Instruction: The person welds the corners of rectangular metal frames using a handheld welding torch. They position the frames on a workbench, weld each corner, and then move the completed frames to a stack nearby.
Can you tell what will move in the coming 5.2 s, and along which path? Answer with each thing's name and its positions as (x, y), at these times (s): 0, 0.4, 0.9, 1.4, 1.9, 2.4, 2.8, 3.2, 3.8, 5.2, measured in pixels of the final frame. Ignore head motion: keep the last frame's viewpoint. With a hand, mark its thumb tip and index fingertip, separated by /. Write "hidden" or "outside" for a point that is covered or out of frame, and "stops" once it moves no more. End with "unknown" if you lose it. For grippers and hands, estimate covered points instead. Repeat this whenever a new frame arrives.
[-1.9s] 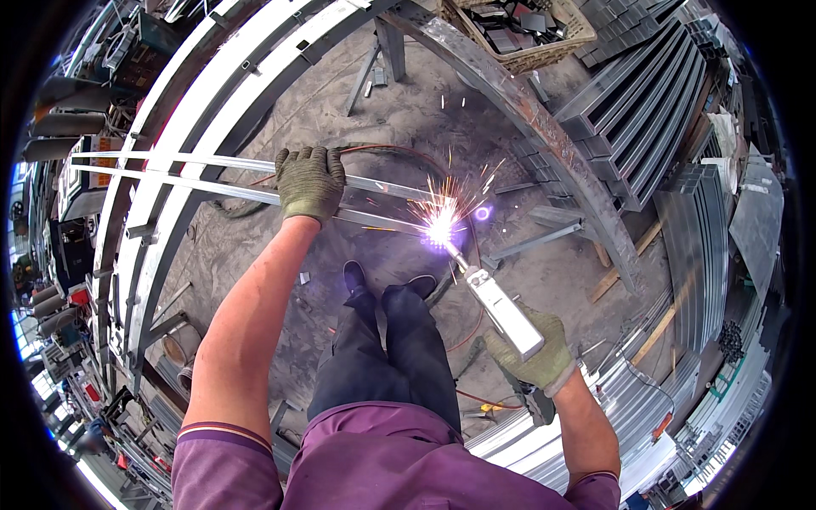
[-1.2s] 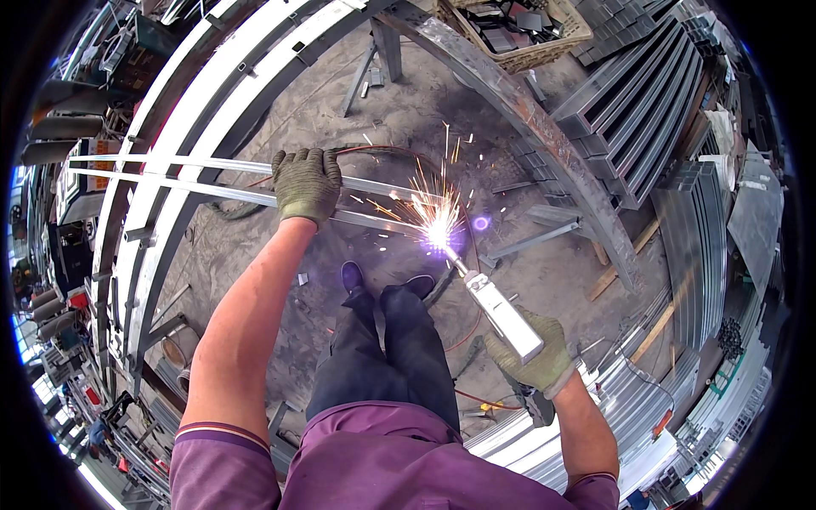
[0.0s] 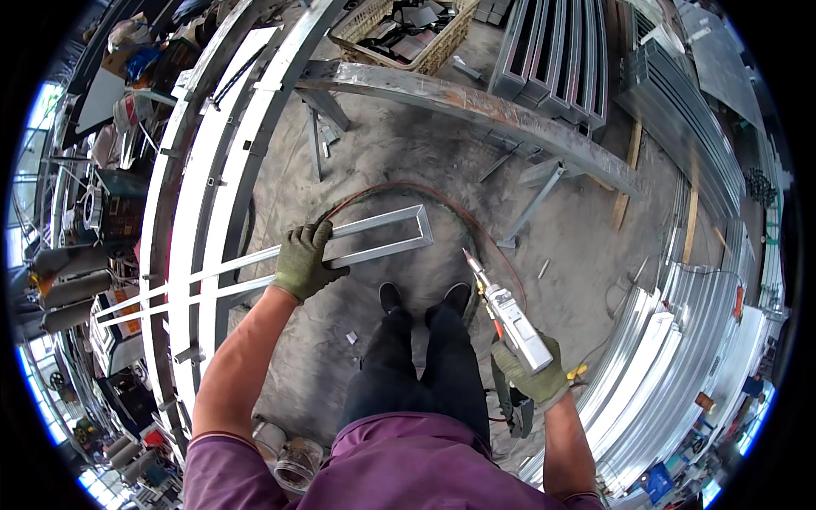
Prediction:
long rectangular metal frame: (278, 265) (274, 249) (276, 238) (285, 227) stops
handheld welding torch: (514, 323) (497, 313) (484, 281) (491, 259) (482, 243) stops
left hand: (344, 271)/(329, 220) (337, 246)/(325, 196) (338, 232)/(320, 191) (325, 229)/(301, 192) stops
right hand: (497, 351)/(501, 339) (474, 334)/(483, 326) (458, 306)/(464, 292) (474, 294)/(471, 275) (465, 273)/(466, 260) (468, 270)/(470, 258) (468, 281)/(463, 261) (466, 277)/(463, 259) (465, 272)/(465, 262) (469, 282)/(465, 265)

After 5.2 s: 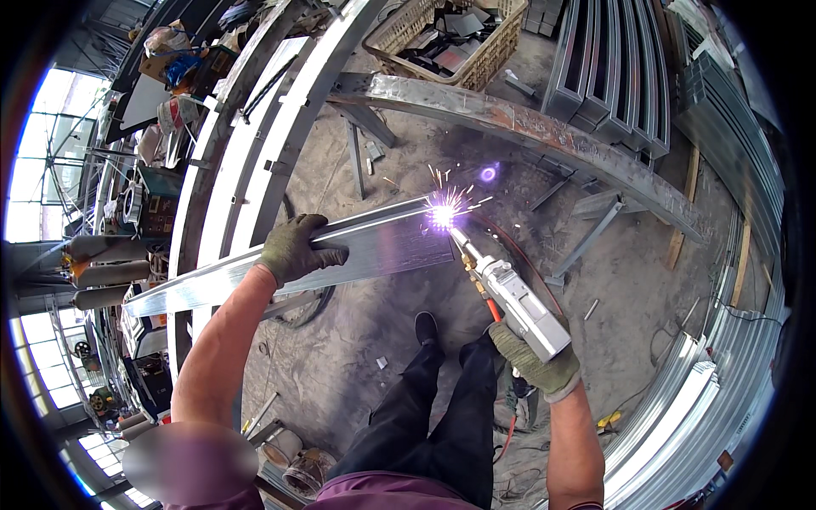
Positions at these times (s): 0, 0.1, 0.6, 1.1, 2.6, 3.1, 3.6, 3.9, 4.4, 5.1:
long rectangular metal frame: (296, 258) (296, 258) (294, 257) (294, 256) (294, 257) (294, 256) (294, 255) (294, 256) (291, 257) (299, 273)
handheld welding torch: (520, 305) (520, 305) (521, 308) (522, 312) (524, 323) (524, 327) (525, 332) (524, 335) (509, 348) (521, 369)
left hand: (346, 263)/(321, 221) (347, 263)/(321, 221) (346, 262)/(321, 221) (347, 262)/(321, 221) (347, 262)/(322, 220) (348, 260)/(322, 220) (347, 260)/(321, 220) (347, 261)/(321, 221) (347, 261)/(323, 221) (345, 283)/(325, 238)
right hand: (496, 344)/(494, 325) (497, 345)/(494, 325) (496, 348)/(495, 329) (498, 350)/(495, 333) (497, 353)/(502, 341) (501, 361)/(503, 340) (498, 362)/(503, 339) (499, 365)/(503, 342) (491, 373)/(503, 362) (497, 394)/(502, 379)

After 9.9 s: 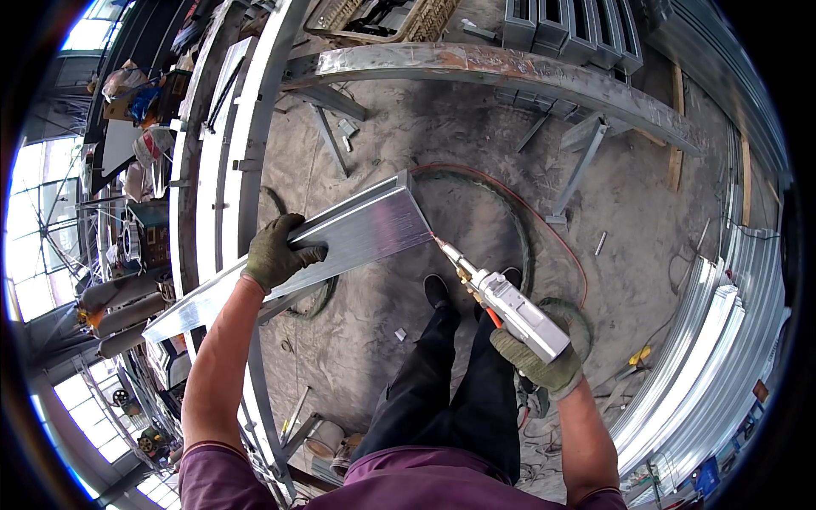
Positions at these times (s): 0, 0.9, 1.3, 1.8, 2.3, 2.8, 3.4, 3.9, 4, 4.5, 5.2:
long rectangular metal frame: (286, 255) (286, 255) (287, 255) (287, 255) (285, 255) (284, 268) (286, 277) (297, 283) (295, 288) (299, 287) (304, 298)
handheld welding torch: (520, 314) (519, 313) (519, 314) (522, 316) (515, 320) (552, 332) (552, 331) (554, 335) (551, 332) (546, 330) (567, 304)
left hand: (328, 258)/(298, 217) (328, 257)/(299, 218) (328, 257)/(299, 218) (329, 257)/(298, 219) (327, 258)/(299, 217) (334, 278)/(306, 232) (325, 263)/(317, 227) (345, 288)/(326, 241) (342, 294)/(320, 246) (350, 296)/(320, 240) (348, 311)/(314, 285)
right hand: (497, 343)/(497, 324) (498, 346)/(498, 324) (502, 344)/(500, 323) (501, 344)/(502, 326) (496, 350)/(499, 329) (529, 353)/(534, 331) (530, 359)/(534, 334) (531, 359)/(535, 336) (529, 355)/(535, 331) (520, 355)/(526, 333) (551, 330)/(554, 307)

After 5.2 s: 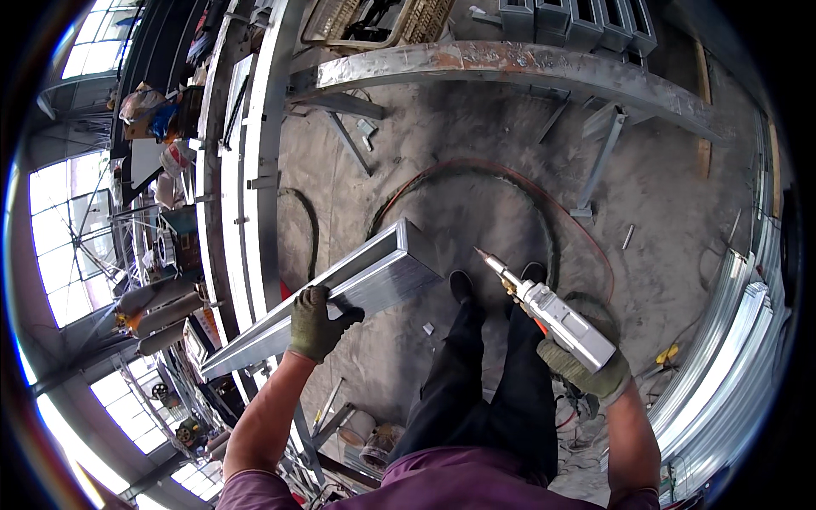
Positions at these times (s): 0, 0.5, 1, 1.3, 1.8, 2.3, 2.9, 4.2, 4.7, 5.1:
handheld welding torch: (564, 323) (575, 314) (583, 270) (569, 263) (559, 279) (549, 282) (546, 283) stops
right hand: (545, 348)/(548, 325) (559, 348)/(559, 323) (578, 305)/(575, 282) (585, 272)/(553, 274) (566, 299)/(540, 294) (558, 298)/(532, 301) (556, 305)/(532, 304) (543, 320)/(525, 313) (557, 296)/(523, 301) (558, 295)/(522, 298)

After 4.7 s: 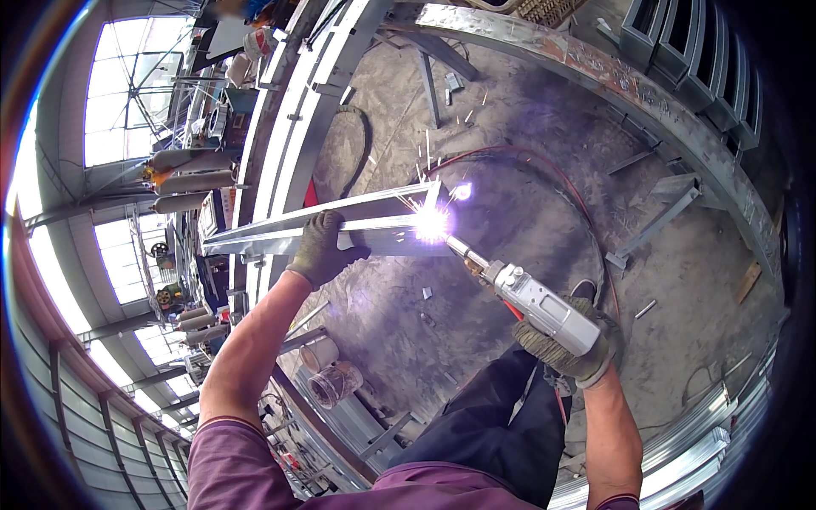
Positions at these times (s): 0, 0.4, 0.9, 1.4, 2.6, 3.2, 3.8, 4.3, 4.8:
right hand: (552, 323)/(519, 310) (553, 323)/(520, 307) (530, 337)/(521, 323) (532, 335)/(522, 325) (561, 311)/(534, 307) (571, 310)/(542, 306) (556, 319)/(531, 316) (531, 342)/(528, 324) (532, 344)/(532, 322)

